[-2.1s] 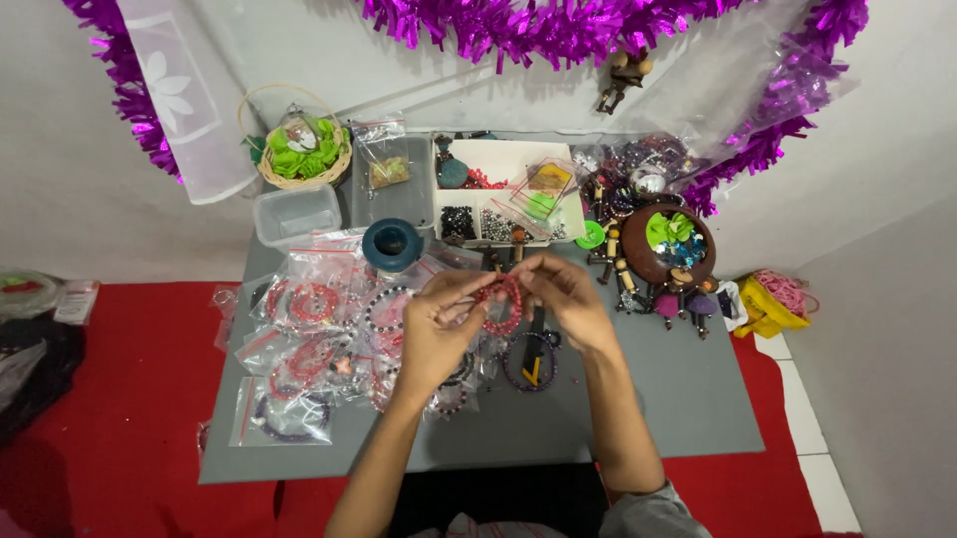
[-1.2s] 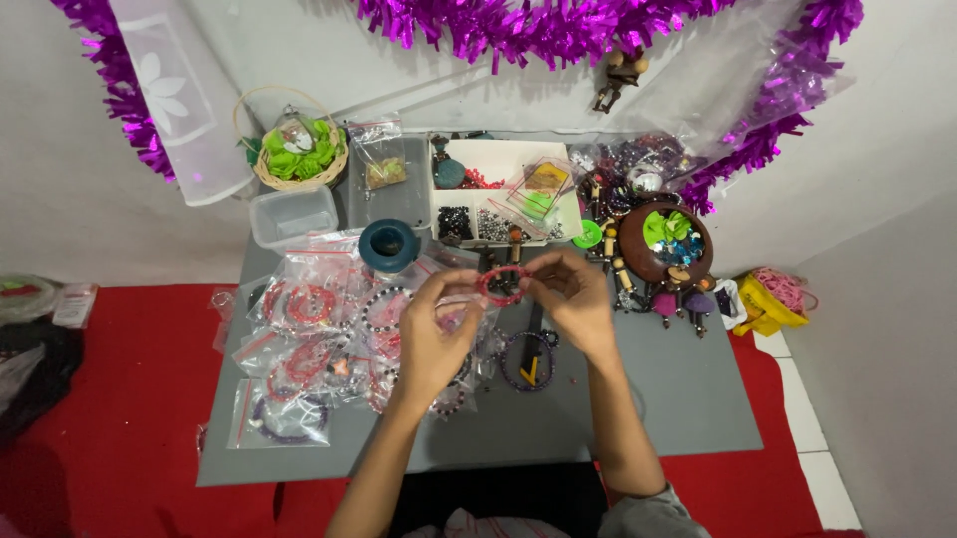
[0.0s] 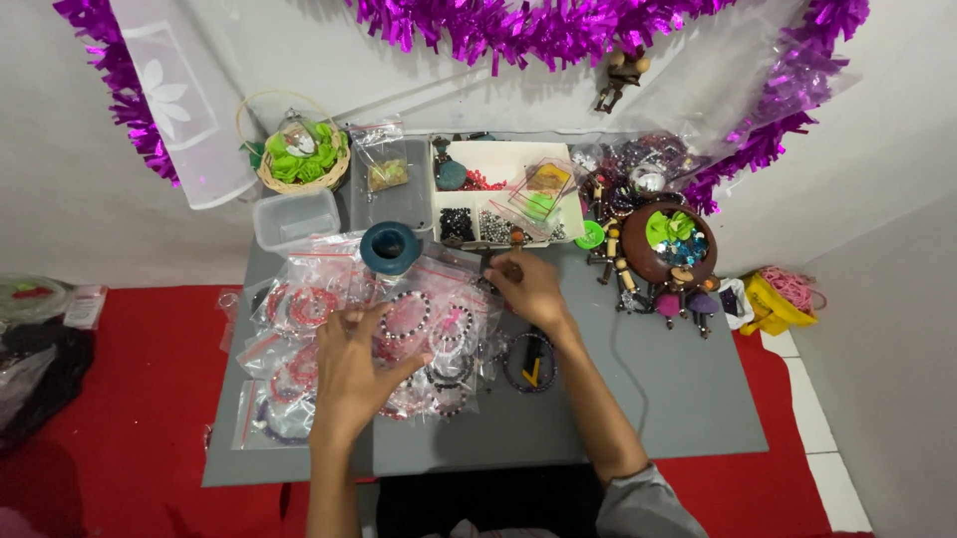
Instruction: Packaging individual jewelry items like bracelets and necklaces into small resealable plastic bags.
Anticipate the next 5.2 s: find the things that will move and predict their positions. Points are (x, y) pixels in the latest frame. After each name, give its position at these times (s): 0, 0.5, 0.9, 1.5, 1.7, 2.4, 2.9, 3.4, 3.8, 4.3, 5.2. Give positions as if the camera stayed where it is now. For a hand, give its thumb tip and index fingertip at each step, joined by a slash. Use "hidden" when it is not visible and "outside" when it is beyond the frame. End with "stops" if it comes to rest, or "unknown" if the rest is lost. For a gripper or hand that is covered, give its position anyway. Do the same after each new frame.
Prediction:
bag with pink bracelet: (437, 299) (484, 236) (435, 291) (334, 293) (332, 288) (337, 280) hidden hidden hidden hidden hidden
bag with black and white bracelet: (404, 312) (404, 312) (404, 312) (404, 312) (404, 312) (401, 302) (323, 297) (335, 302) hidden hidden hidden
bag with red bracelet: hidden hidden hidden hidden hidden hidden (424, 303) (414, 302) (426, 288) (350, 299) hidden
left hand: (428, 362)/(388, 311) (421, 352)/(407, 321) (414, 322)/(380, 274) (321, 294)/(308, 292) (340, 303)/(305, 281) (389, 302)/(385, 287) (313, 300)/(286, 285) (360, 296)/(350, 277) (394, 297)/(382, 267) (338, 306)/(342, 292) (404, 332)/(383, 290)
right hand: (490, 275)/(492, 265) (529, 218)/(523, 220) (500, 254)/(500, 244) (524, 239)/(521, 228) (490, 256)/(487, 256) (454, 273)/(452, 265) (480, 264)/(481, 265) (449, 276)/(459, 278) (466, 262)/(462, 257) (465, 277)/(463, 269) (455, 287)/(452, 283)

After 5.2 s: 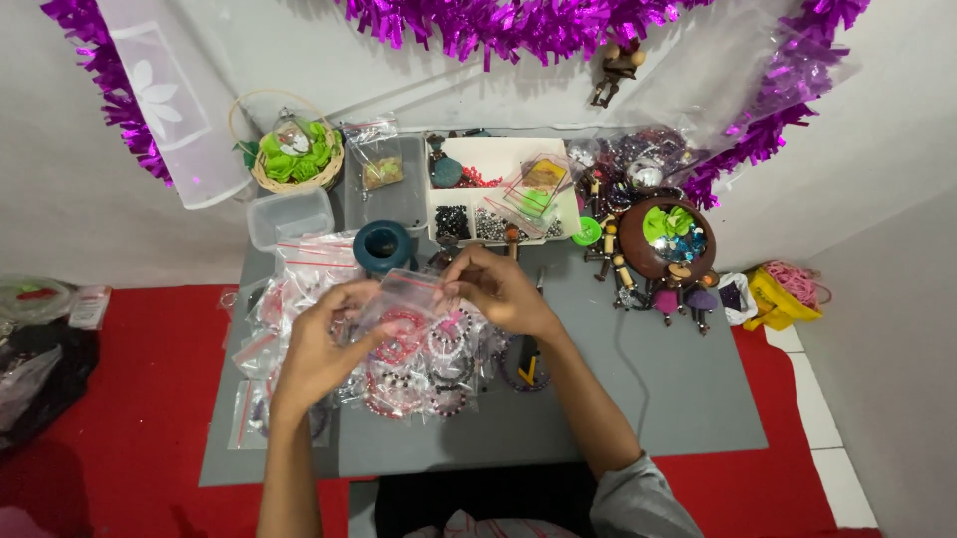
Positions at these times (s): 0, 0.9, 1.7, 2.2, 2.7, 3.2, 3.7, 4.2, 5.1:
bag with red bracelet: (401, 317) (305, 309) (332, 290) (299, 300) hidden hidden hidden hidden hidden
bag with red bead bracelets: hidden (414, 311) (439, 272) (424, 285) (326, 301) (331, 292) stops
bag with black and white bracelet with pink charm: (450, 329) (450, 329) (450, 329) (450, 329) (450, 329) (450, 329) (449, 325) (469, 288) (409, 306)
left hand: (398, 332)/(377, 290) (284, 303)/(266, 290) (328, 285)/(312, 278) (404, 309)/(390, 267) (296, 303)/(299, 294) (295, 290)/(295, 271) (353, 293)/(309, 278) (296, 296)/(243, 274) (310, 295)/(249, 298)
right hand: (450, 286)/(446, 282) (451, 291)/(451, 283) (479, 257)/(480, 250) (474, 268)/(473, 264) (482, 303)/(491, 302) (467, 306)/(471, 302) (475, 301)/(480, 303) (494, 286)/(494, 285) (479, 329)/(492, 324)

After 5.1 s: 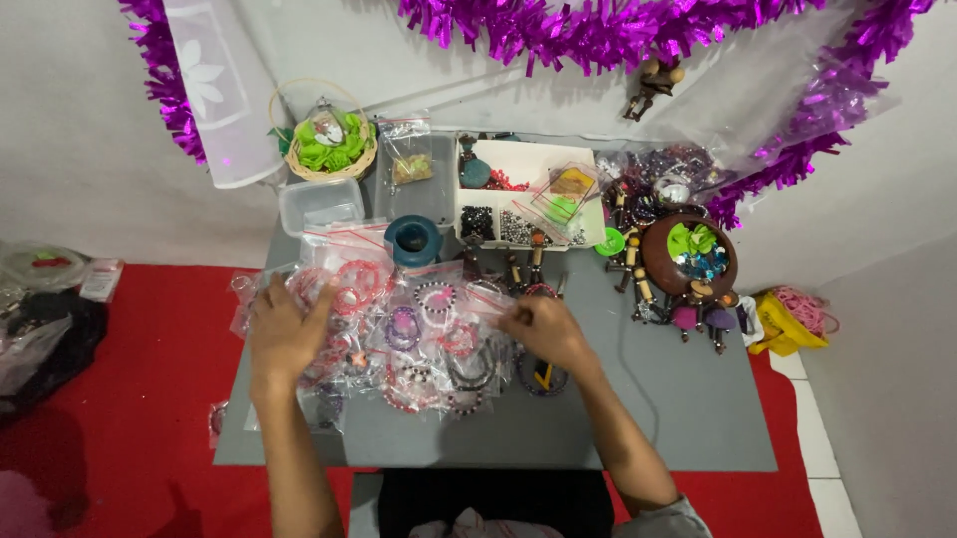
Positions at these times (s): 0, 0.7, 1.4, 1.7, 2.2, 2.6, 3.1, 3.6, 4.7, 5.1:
bagged black and red bracelets: (470, 347) (501, 296) (429, 325) (425, 323) (430, 328) hidden hidden hidden hidden hidden
bag with purple bracelet: hidden (479, 352) (479, 352) (479, 352) (488, 323) (445, 306) (423, 317) (422, 323) (451, 344) (451, 344)
left hand: (339, 282)/(276, 280) (410, 331)/(418, 326) (442, 368)/(435, 302) (442, 347)/(427, 305) (452, 356)/(433, 307) (465, 354)/(442, 302) (442, 341)/(423, 315) (441, 338)/(403, 307) (445, 376)/(421, 316) (464, 380)/(446, 314)
right hand: (498, 329)/(510, 325) (545, 280)/(542, 277) (463, 293)/(459, 288) (501, 294)/(511, 283) (523, 291)/(523, 284) (497, 272)/(495, 262) (499, 287)/(491, 277) (506, 295)/(506, 290) (540, 319)/(546, 308) (560, 290)/(562, 287)

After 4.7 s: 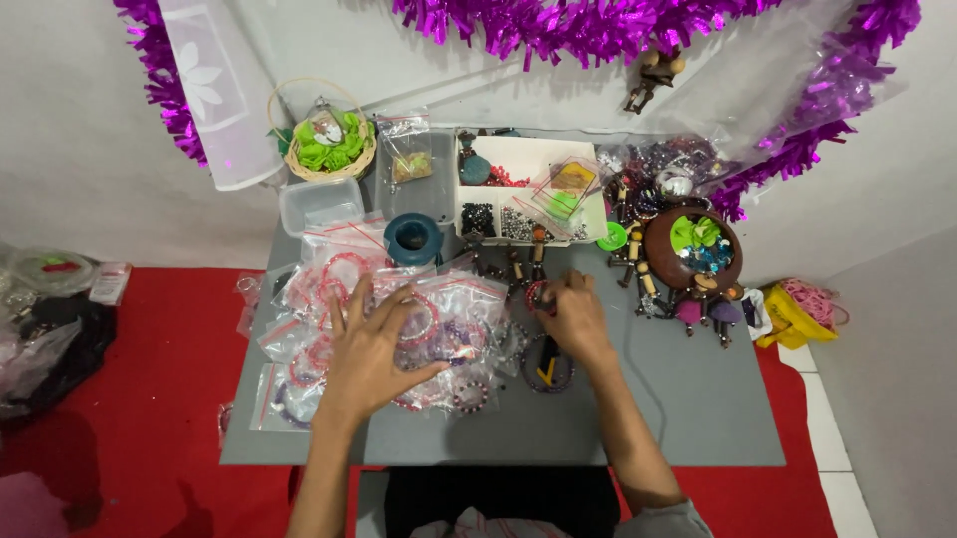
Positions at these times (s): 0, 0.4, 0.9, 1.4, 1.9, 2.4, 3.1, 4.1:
red bead strand loop: (540, 296) (540, 297) (591, 299) (551, 377) (555, 375) (611, 367) (647, 346) (647, 346)
purple bead bracelet: (546, 365) (546, 365) (546, 365) (546, 365) (553, 365) (611, 358) (641, 319) (641, 319)
left hand: (446, 371)/(422, 312) (465, 374)/(446, 310) (438, 359)/(452, 320) (436, 356)/(450, 316) (439, 361)/(443, 309) (472, 384)/(500, 348) (476, 400)/(504, 350) (546, 426)/(550, 429)
right hand: (542, 314)/(548, 302) (561, 284)/(563, 281) (610, 294)/(608, 290) (559, 360)/(574, 333) (576, 351)/(569, 333) (632, 359)/(613, 339) (588, 360)/(564, 321) (542, 256)/(549, 266)

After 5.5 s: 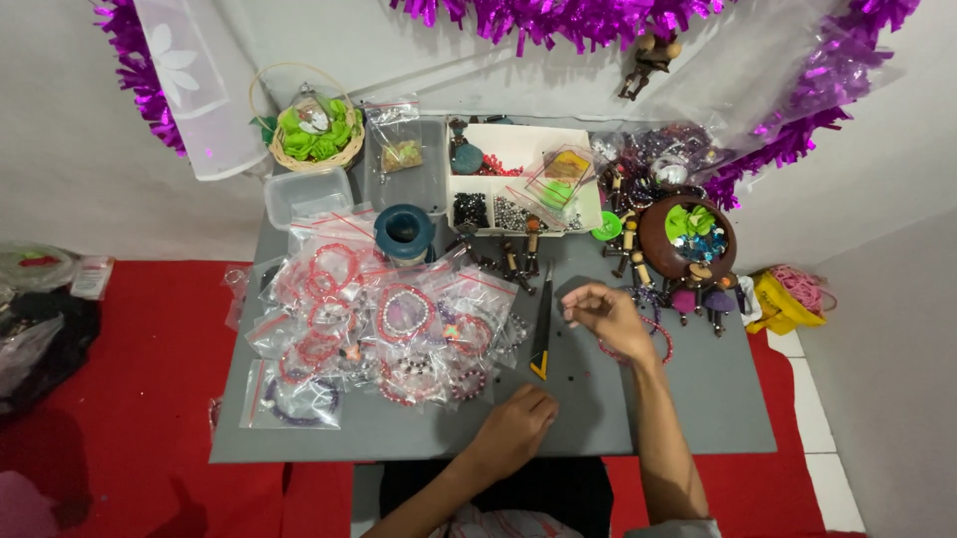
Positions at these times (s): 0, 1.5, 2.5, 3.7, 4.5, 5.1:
left hand: (552, 413)/(549, 420) (541, 417)/(557, 406) (529, 396)/(543, 380) (487, 251)/(484, 248) (460, 352)/(463, 352) (504, 392)/(507, 385)
right hand: (570, 312)/(564, 305) (589, 363)/(588, 349) (533, 224)/(524, 223) (563, 361)/(566, 360) (557, 295)/(550, 293) (569, 335)/(569, 333)

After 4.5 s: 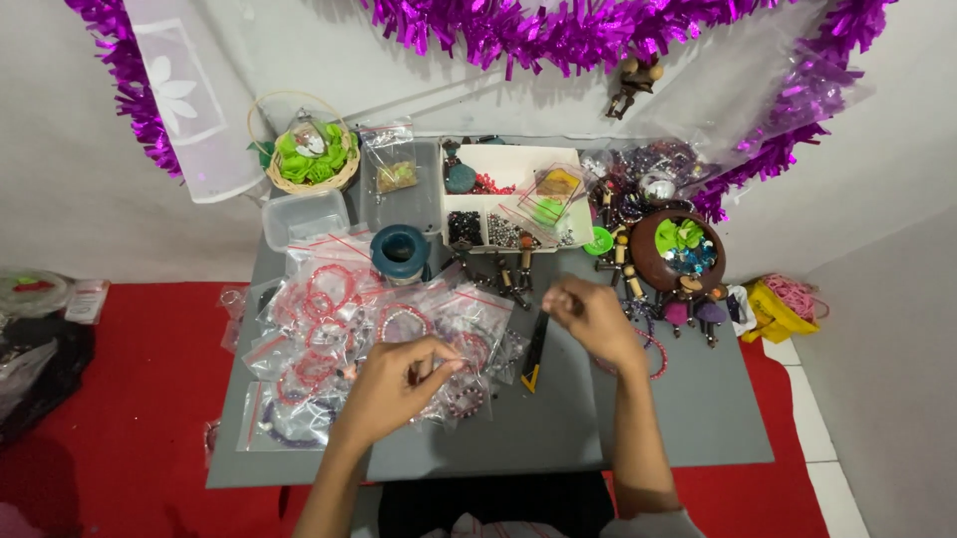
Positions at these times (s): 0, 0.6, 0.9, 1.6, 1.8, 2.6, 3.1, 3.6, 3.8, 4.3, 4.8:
left hand: (455, 365)/(458, 365) (501, 405)/(503, 398) (492, 403)/(497, 395) (500, 281)/(505, 279) (479, 226)/(478, 217) (516, 360)/(519, 350) (553, 486)/(549, 437) stops
right hand: (549, 307)/(543, 305) (563, 346)/(563, 344) (564, 343)/(565, 343) (566, 349)/(565, 340) (566, 348)/(566, 341) (566, 342)/(568, 339) (543, 279)/(541, 274) (535, 269)/(540, 274) (530, 268)/(540, 277) (497, 278)/(513, 285) (495, 256)/(515, 267)

